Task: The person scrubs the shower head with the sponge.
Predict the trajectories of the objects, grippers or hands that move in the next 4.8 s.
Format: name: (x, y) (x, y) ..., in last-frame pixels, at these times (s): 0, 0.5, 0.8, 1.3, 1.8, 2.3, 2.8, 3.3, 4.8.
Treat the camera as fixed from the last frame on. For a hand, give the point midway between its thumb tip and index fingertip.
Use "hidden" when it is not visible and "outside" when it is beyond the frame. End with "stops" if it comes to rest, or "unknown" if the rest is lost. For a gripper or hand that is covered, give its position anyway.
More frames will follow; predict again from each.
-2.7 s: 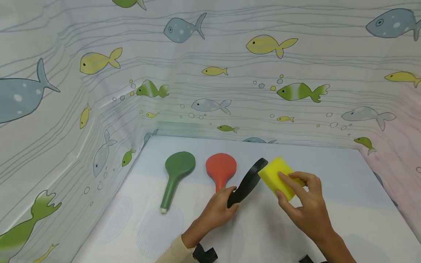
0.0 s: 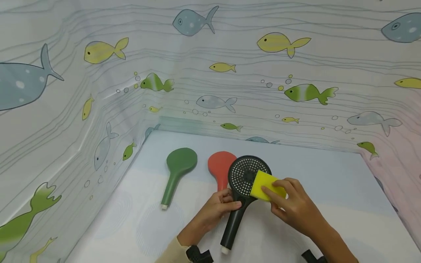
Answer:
black shower head: (245, 193) (247, 199) (246, 199) (248, 202) (252, 207) (252, 207) (252, 210) (254, 209) (242, 196)
yellow sponge: (268, 187) (298, 168) (258, 194) (261, 189) (300, 166) (249, 194) (262, 180) (290, 167) (297, 167)
left hand: (236, 202) (237, 207) (236, 207) (238, 210) (238, 214) (241, 210) (240, 216) (241, 217) (234, 201)
right hand: (265, 197) (291, 175) (257, 204) (257, 199) (292, 173) (246, 206) (260, 188) (281, 175) (293, 173)

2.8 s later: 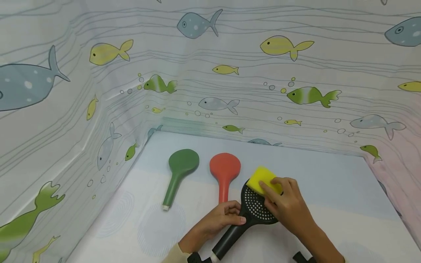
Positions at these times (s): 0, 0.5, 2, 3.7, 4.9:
black shower head: (254, 213) (255, 212) (244, 198) (232, 190) (230, 188)
yellow sponge: (264, 183) (292, 169) (299, 170) outside (243, 215)
left hand: (241, 219) (242, 220) (236, 204) (223, 190) (219, 187)
right hand: (262, 191) (283, 177) (296, 176) outside (241, 225)

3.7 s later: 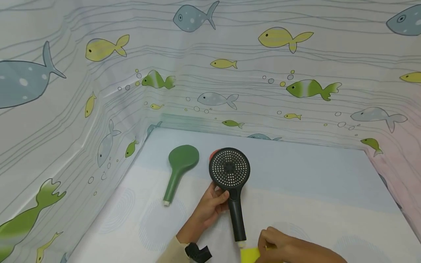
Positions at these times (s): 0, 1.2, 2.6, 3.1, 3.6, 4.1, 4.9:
black shower head: (232, 185) (230, 183) (222, 183) (224, 186) (233, 187) (234, 193) (232, 189)
yellow sponge: (252, 256) (243, 209) (237, 205) (255, 248) (267, 201) (255, 180) (240, 241)
right hand: outside (241, 218) (235, 213) (248, 251) (266, 204) (252, 185) (235, 254)

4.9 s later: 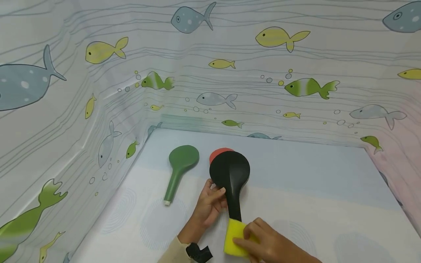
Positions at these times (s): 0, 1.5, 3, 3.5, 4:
yellow sponge: (239, 239) (236, 215) (231, 215) (233, 239) (255, 244)
left hand: (217, 186) (214, 178) (214, 178) stops
right hand: (235, 252) (234, 224) (231, 223) (231, 248) (252, 248)

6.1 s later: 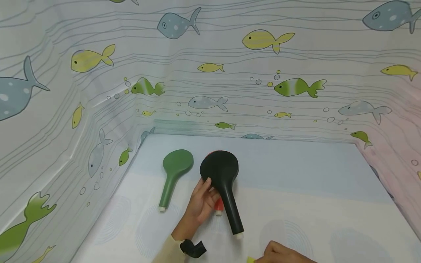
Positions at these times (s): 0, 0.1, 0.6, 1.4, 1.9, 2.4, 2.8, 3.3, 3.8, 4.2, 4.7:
black shower head: (224, 183) (227, 183) (251, 181) (266, 178) (272, 179) (272, 180) stops
yellow sponge: hidden (263, 258) (286, 249) (301, 229) (301, 228) (301, 230) (302, 230) (302, 231) (299, 232) (299, 232) (304, 219)
left hand: (209, 176) (212, 175) (237, 170) (255, 168) (260, 168) (260, 170) (262, 171) (264, 174) (262, 179) (261, 180) (252, 174)

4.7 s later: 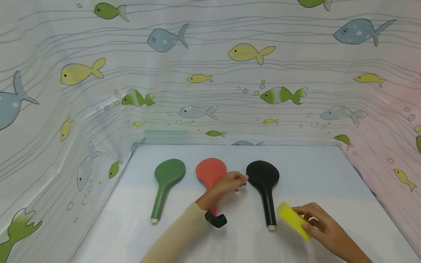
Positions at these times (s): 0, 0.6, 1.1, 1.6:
yellow sponge: (295, 221) (311, 199) (317, 196) (316, 199)
left hand: (244, 180) (195, 174) (169, 176) (159, 181)
right hand: (293, 217) (308, 199) (316, 199) (315, 202)

